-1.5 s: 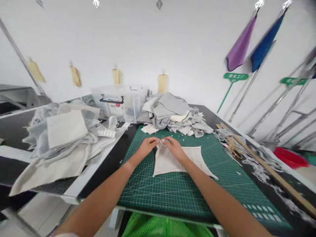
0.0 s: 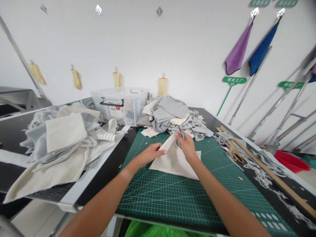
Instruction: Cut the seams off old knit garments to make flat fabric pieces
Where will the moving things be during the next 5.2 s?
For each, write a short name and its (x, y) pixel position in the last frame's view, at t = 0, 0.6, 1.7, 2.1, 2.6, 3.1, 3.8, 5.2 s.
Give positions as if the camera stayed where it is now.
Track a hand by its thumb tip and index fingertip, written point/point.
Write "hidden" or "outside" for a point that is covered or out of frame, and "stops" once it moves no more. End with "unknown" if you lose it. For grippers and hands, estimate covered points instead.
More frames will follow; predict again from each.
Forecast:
small cream knit piece with curled edges: (174, 160) (185, 147) (173, 180) (171, 179) stops
blue thread snips: (182, 135) (225, 126) (200, 148) (195, 143) (173, 141) (174, 142) (173, 143) (171, 143)
left hand: (168, 152)/(164, 153) (163, 140)/(159, 145) (170, 142)/(168, 145) (167, 142)/(167, 143) stops
right hand: (177, 133)/(176, 138) (212, 124)/(213, 128) (194, 149)/(199, 155) (191, 142)/(190, 145) (169, 141)/(168, 143) (169, 142)/(169, 144) (169, 143)/(171, 144) (171, 141)/(174, 147)

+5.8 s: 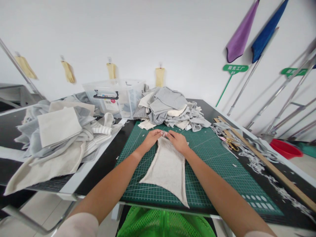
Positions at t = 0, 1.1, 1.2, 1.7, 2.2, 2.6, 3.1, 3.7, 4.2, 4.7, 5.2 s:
small cream knit piece with curled edges: (166, 167) (167, 168) (167, 168) (167, 169) (168, 168) (168, 168) (169, 170) (180, 128) (184, 133) (186, 137) (186, 142)
blue thread snips: (165, 134) (165, 135) (166, 135) (166, 135) (178, 133) (176, 133) hidden hidden hidden hidden hidden
left hand: (164, 133)/(165, 134) (164, 134)/(165, 134) (164, 134)/(165, 135) (164, 134)/(165, 137) (162, 133)/(162, 134) (163, 133)/(163, 134) (165, 136)/(165, 134) (153, 127)/(157, 126) (149, 114)/(152, 118) (148, 112)/(149, 117) (154, 115)/(153, 120)
right hand: (167, 133)/(169, 139) (166, 134)/(168, 138) (165, 134)/(168, 138) (166, 134)/(167, 139) (176, 133)/(180, 135) (174, 133)/(175, 131) (169, 131)/(168, 133) (214, 106)/(212, 109) (232, 112)/(231, 116) (234, 121)/(232, 125) (232, 124)/(230, 127)

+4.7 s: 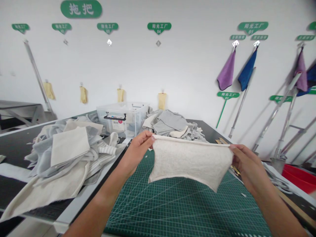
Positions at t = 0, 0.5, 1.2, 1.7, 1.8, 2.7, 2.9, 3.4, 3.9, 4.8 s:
small cream knit piece with curled edges: (189, 160) (188, 165) (190, 166) (192, 151) (193, 154) (181, 193) (181, 184) (185, 144) (178, 136) (175, 133)
left hand: (156, 137)/(156, 140) (161, 140)/(160, 143) (159, 136)/(156, 146) (158, 133)/(159, 138) (156, 142)/(156, 146) (158, 171)/(154, 171) (157, 163)/(157, 163) (164, 129)/(162, 131) (157, 117)/(158, 120) (149, 111)/(148, 113)
right hand: (230, 146)/(229, 149) (229, 148)/(228, 152) (233, 151)/(232, 154) (239, 145)/(239, 147) (240, 156)/(238, 157) (201, 176)/(205, 180) (203, 169)/(203, 171) (209, 128)/(206, 133) unknown

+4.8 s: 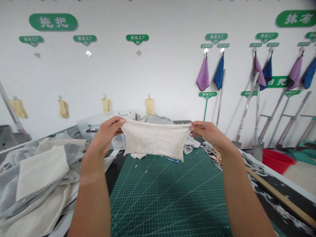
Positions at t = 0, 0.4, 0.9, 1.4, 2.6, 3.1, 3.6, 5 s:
small cream knit piece with curled edges: (155, 139) (158, 138) (161, 137) (161, 138) (168, 159) (158, 150) (92, 140) (42, 176)
left hand: (126, 121)/(127, 122) (127, 122)/(129, 122) (128, 121)/(130, 122) (129, 122)/(131, 122) (163, 141)/(166, 138) (152, 134)/(155, 132) (74, 131)/(74, 126) (130, 159)/(130, 156)
right hand: (189, 128)/(188, 128) (192, 124)/(191, 123) (194, 124)/(193, 121) (192, 125)/(191, 124) (162, 137)/(164, 136) (163, 139)/(162, 137) (164, 154)/(165, 158) (148, 190)/(159, 190)

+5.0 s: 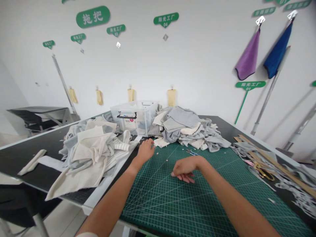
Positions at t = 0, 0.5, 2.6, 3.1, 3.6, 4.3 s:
large cream rectangular knit piece: (161, 142) (161, 142) (207, 196) (196, 200) (194, 200) (195, 191)
left hand: (154, 146)/(154, 143) (161, 142)/(162, 142) (150, 151)/(151, 150) (159, 154)/(156, 162) unknown
right hand: (172, 178)/(183, 180) (169, 173)/(180, 175) (246, 172)/(242, 169) (224, 173)/(221, 176) (221, 176)/(223, 184) (223, 165)/(220, 166)

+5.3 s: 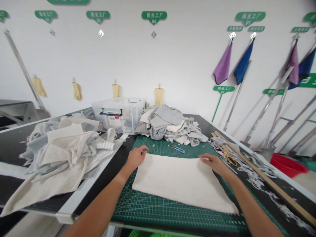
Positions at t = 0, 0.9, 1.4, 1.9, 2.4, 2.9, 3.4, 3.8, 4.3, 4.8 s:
left hand: (145, 152)/(148, 151) (144, 153)/(150, 151) (146, 149)/(149, 149) (148, 151)/(149, 151) (145, 155)/(150, 155) (149, 156)/(150, 154) (149, 155)/(151, 153) (148, 157)/(150, 157) (154, 153)/(154, 158) (149, 152)/(149, 151)

